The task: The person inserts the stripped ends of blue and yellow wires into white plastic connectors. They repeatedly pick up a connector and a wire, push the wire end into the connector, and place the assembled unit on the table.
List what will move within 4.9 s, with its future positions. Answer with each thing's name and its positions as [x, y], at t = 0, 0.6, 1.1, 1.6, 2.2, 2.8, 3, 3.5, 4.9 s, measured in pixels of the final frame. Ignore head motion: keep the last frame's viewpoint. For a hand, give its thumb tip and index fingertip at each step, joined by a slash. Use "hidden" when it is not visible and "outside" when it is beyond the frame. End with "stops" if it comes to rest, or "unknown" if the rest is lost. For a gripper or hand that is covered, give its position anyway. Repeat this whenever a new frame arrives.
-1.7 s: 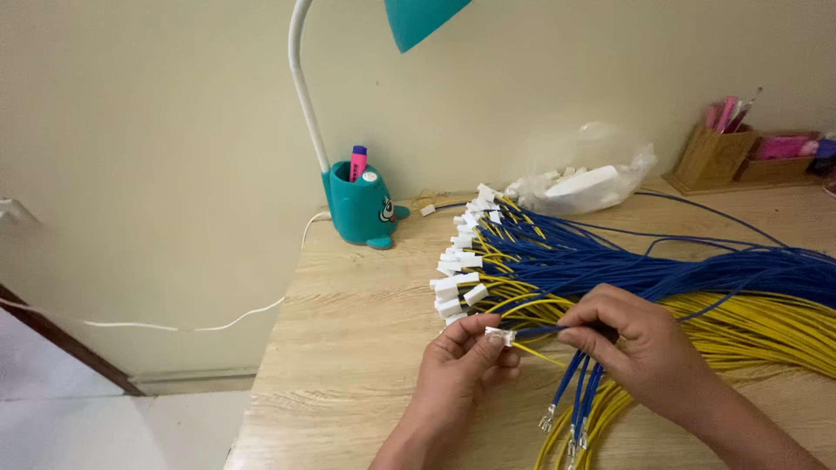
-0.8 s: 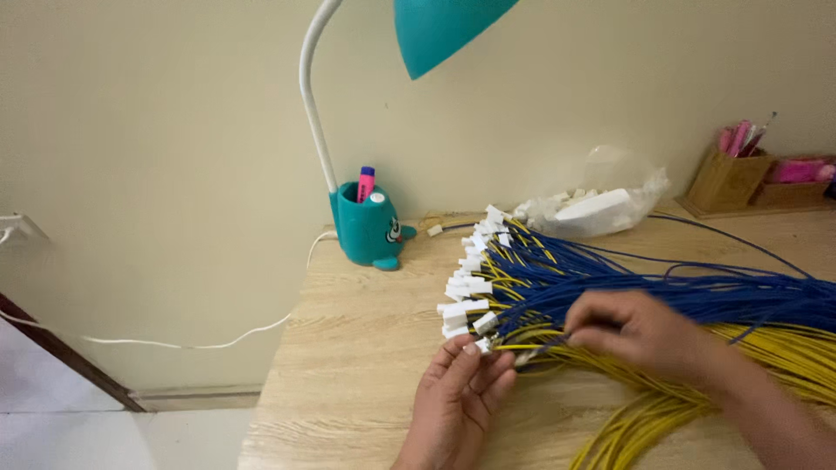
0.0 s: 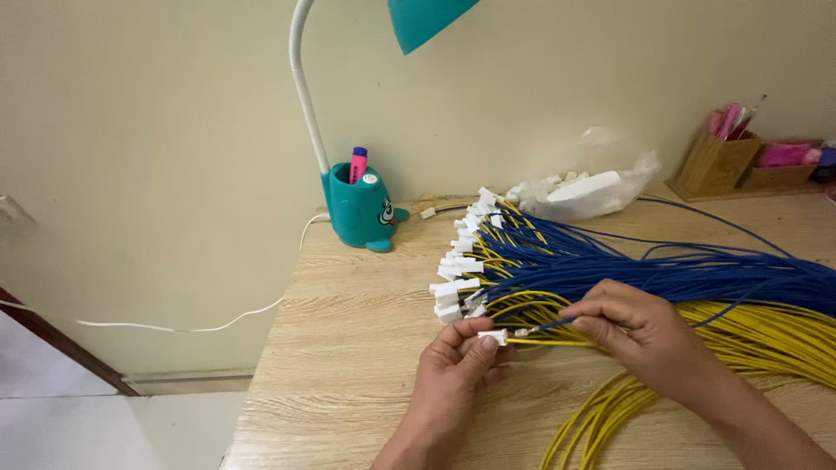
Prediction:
white connector with yellow wire: [492, 338] [495, 341] [499, 351] [500, 353] [479, 340] [483, 361] [483, 361] [483, 361] hidden
white connector with yellow wire: hidden hidden hidden hidden outside outside outside hidden [482, 356]
blue wire with metal terminal: [551, 325] [549, 332] [534, 348] [533, 350] hidden hidden hidden hidden hidden
blue wire with metal terminal: hidden hidden hidden hidden [603, 265] [599, 255] [590, 269] [557, 313] [536, 353]
left hand: [493, 340]/[490, 328] [495, 343]/[493, 333] [504, 351]/[497, 341] [505, 354]/[500, 345] [506, 357]/[508, 340] outside [523, 458]/[515, 457] outside [507, 350]/[520, 342]
right hand: [579, 324]/[561, 319] [567, 331]/[562, 325] [535, 354]/[536, 351] [543, 341]/[539, 332] [595, 276]/[606, 270] [600, 275]/[609, 264] [595, 283]/[601, 277] [564, 320]/[571, 318] [548, 358]/[554, 357]

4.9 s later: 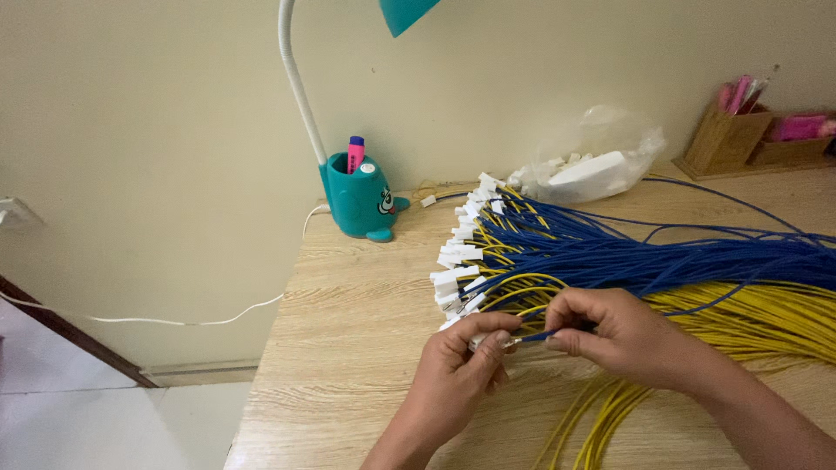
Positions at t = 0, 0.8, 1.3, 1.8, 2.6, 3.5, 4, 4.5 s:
white connector with yellow wire: [481, 342] [482, 348] [479, 311] [485, 317] [492, 330] [485, 319] stops
blue wire with metal terminal: [537, 337] [527, 332] [535, 309] [527, 330] [524, 333] [525, 322] [528, 322] [528, 332]
blue wire with metal terminal: hidden [569, 351] [583, 322] [567, 344] [570, 345] [573, 341] [571, 346] [568, 353]
left hand: [506, 335]/[519, 327] [518, 342]/[525, 336] [481, 313]/[498, 304] [489, 321]/[494, 297] [486, 318]/[486, 314] [475, 314]/[475, 307] stops
right hand: [549, 342]/[555, 341] [532, 339]/[527, 334] [556, 311]/[554, 320] [539, 332]/[544, 338] [536, 335]/[540, 335] [541, 323]/[548, 331] [541, 326]/[546, 334] [539, 333]/[554, 347]

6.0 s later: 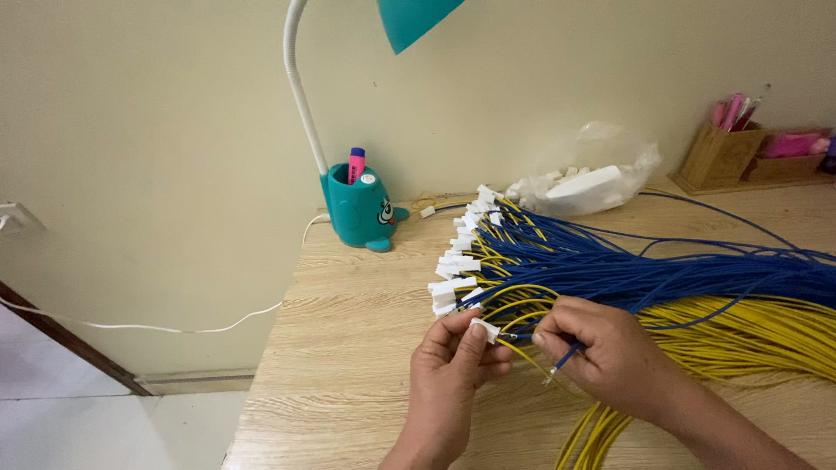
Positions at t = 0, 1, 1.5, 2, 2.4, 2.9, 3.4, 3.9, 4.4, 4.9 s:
white connector with yellow wire: [486, 330] [501, 339] [461, 323] [468, 312] hidden hidden hidden hidden hidden hidden
white connector with yellow wire: hidden hidden outside [485, 426] [479, 319] [467, 321] [466, 322] [483, 336] [483, 326] [481, 328]
blue wire with metal terminal: [567, 356] [556, 376] [575, 371] [571, 392] [570, 347] [582, 336] [563, 286] [543, 297] [533, 315] [536, 324]
left hand: [481, 329]/[481, 317] [500, 341]/[490, 334] [457, 320]/[452, 317] [460, 319]/[459, 307] [492, 336]/[490, 333] [466, 322]/[485, 309] [468, 323]/[466, 314] [478, 328]/[476, 332] [478, 330]/[482, 302] [478, 330]/[480, 306]
right hand: [539, 337]/[548, 351] [525, 348]/[527, 357] [543, 369]/[554, 384] [554, 385]/[549, 397] [544, 344]/[545, 342] [563, 344]/[574, 353] [570, 306]/[571, 299] [557, 323]/[569, 312] [556, 320]/[547, 313] [562, 326]/[560, 328]

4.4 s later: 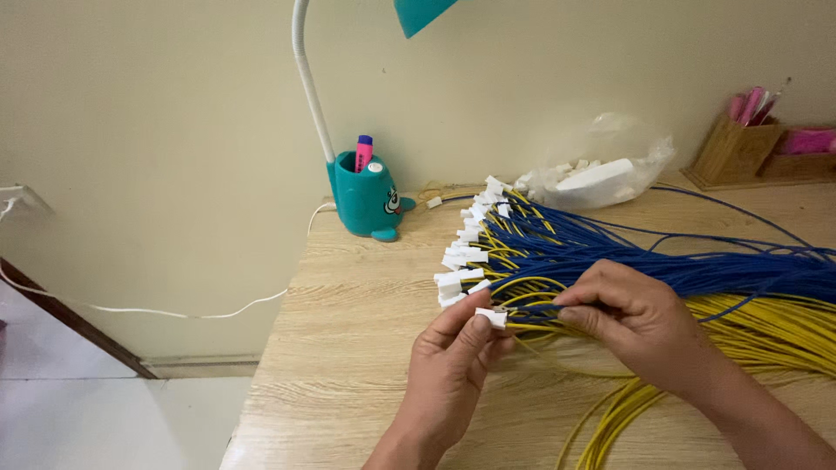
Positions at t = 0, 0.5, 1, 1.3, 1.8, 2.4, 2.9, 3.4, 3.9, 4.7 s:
right hand: [565, 313]/[556, 306] [571, 319]/[569, 321] [581, 316]/[588, 318] [582, 314]/[589, 316] [572, 327]/[580, 326] [579, 313]/[576, 314] [576, 315]/[580, 326] [573, 317]/[583, 329] [560, 325]/[565, 333] [535, 368]/[514, 352]

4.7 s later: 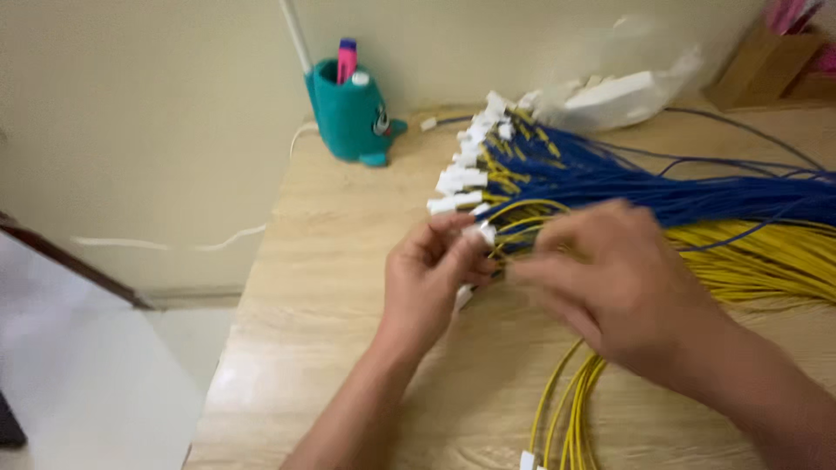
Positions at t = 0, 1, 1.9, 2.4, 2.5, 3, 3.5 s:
white connector with yellow wire: [528, 461] [488, 236] [477, 244] [483, 248] [479, 243] [489, 250] [500, 252]
blue wire with metal terminal: hidden hidden hidden [542, 124] [538, 122] [546, 215] [560, 247]
left hand: [476, 235]/[472, 223] [477, 239]/[491, 235] [477, 242]/[483, 240] [489, 250]/[483, 222] [485, 245]/[483, 228] [491, 251]/[495, 230] [493, 249]/[495, 233]
right hand: [534, 290]/[513, 273] [552, 258]/[555, 253] [540, 152]/[544, 156] [546, 133]/[533, 126] [541, 130]/[541, 128] [583, 217]/[557, 204] [595, 247]/[576, 237]

